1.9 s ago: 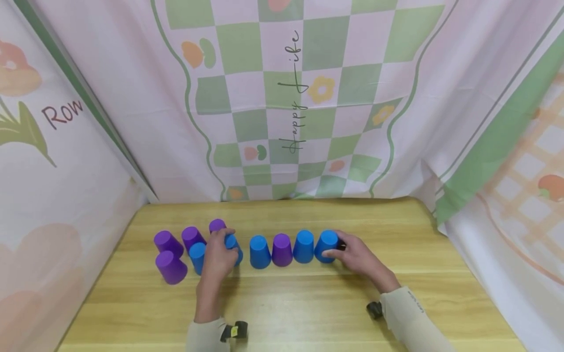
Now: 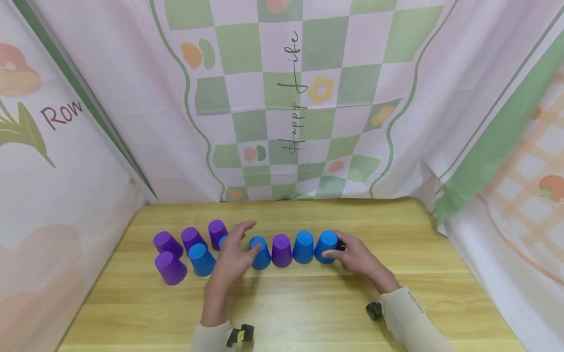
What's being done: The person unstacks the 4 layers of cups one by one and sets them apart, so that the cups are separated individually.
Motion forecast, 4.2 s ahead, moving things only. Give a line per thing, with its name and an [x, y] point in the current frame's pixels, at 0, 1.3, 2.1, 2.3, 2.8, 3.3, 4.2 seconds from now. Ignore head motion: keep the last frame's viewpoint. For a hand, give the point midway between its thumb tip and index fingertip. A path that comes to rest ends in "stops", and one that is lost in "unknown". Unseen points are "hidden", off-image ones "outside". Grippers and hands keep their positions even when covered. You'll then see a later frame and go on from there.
blue plastic cup: [260, 252] [260, 252] [259, 253] [259, 253] [257, 254] [253, 257] [241, 265]
left hand: [270, 234] [275, 244] [274, 245] [274, 245] [272, 246] [267, 248] [256, 258]

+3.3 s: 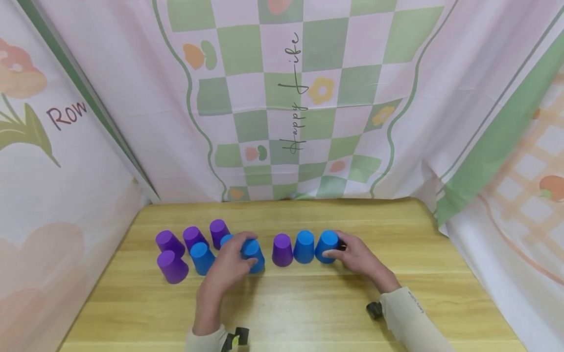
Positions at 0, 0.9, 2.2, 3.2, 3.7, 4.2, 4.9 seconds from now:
blue plastic cup: [254, 256] [241, 264] [201, 282] [189, 284] [188, 285] stops
left hand: [268, 248] [257, 257] [212, 277] [200, 280] [199, 280] [205, 277] [208, 263]

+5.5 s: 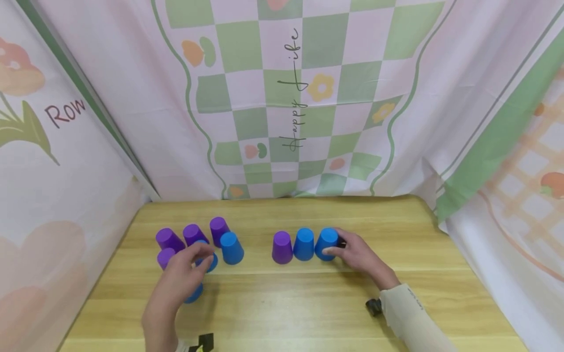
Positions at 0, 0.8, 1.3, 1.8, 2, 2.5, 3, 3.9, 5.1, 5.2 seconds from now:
purple plastic cup: [282, 247] [282, 247] [282, 247] [282, 247] [282, 247] [282, 247] [283, 247] [281, 247] [258, 259] [257, 260]
left hand: [226, 255] [268, 247] [282, 243] [287, 236] [289, 234] [296, 237] [298, 238] [295, 241] [274, 253] [272, 253]

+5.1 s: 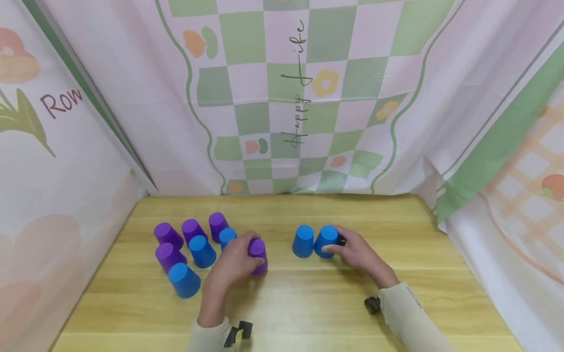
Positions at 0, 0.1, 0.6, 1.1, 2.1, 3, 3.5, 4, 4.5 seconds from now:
purple plastic cup: [258, 256] [256, 257] [245, 261] [231, 267] [212, 269] stops
left hand: [274, 250] [272, 250] [262, 254] [248, 259] [227, 261] stops

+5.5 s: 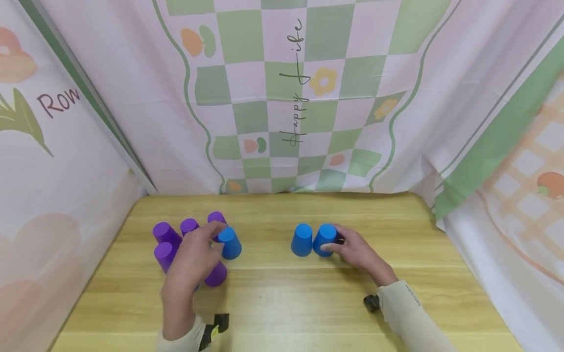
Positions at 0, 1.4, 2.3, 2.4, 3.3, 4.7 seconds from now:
blue plastic cup: [302, 240] [302, 240] [303, 240] [304, 240] [303, 240] [281, 246]
left hand: [235, 236] [297, 227] [318, 232] [319, 234] [318, 236] [296, 240]

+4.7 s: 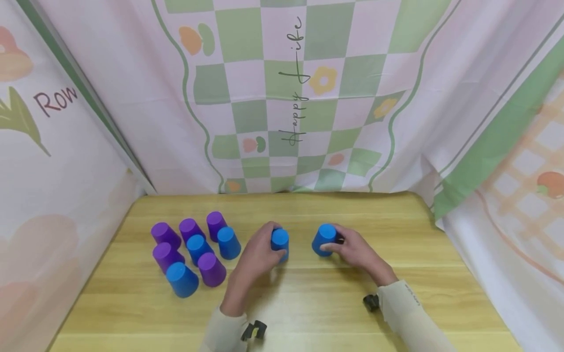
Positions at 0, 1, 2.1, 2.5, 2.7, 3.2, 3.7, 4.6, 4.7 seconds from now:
blue plastic cup: [280, 245] [257, 250] [247, 256] stops
left hand: [295, 240] [271, 241] [259, 252] [258, 252] [259, 251] [261, 245] [311, 233] [344, 232] [344, 233]
right hand: [334, 237] [333, 237] [333, 236] [334, 237] [333, 237] [334, 237] [333, 238] [357, 235] [358, 235]

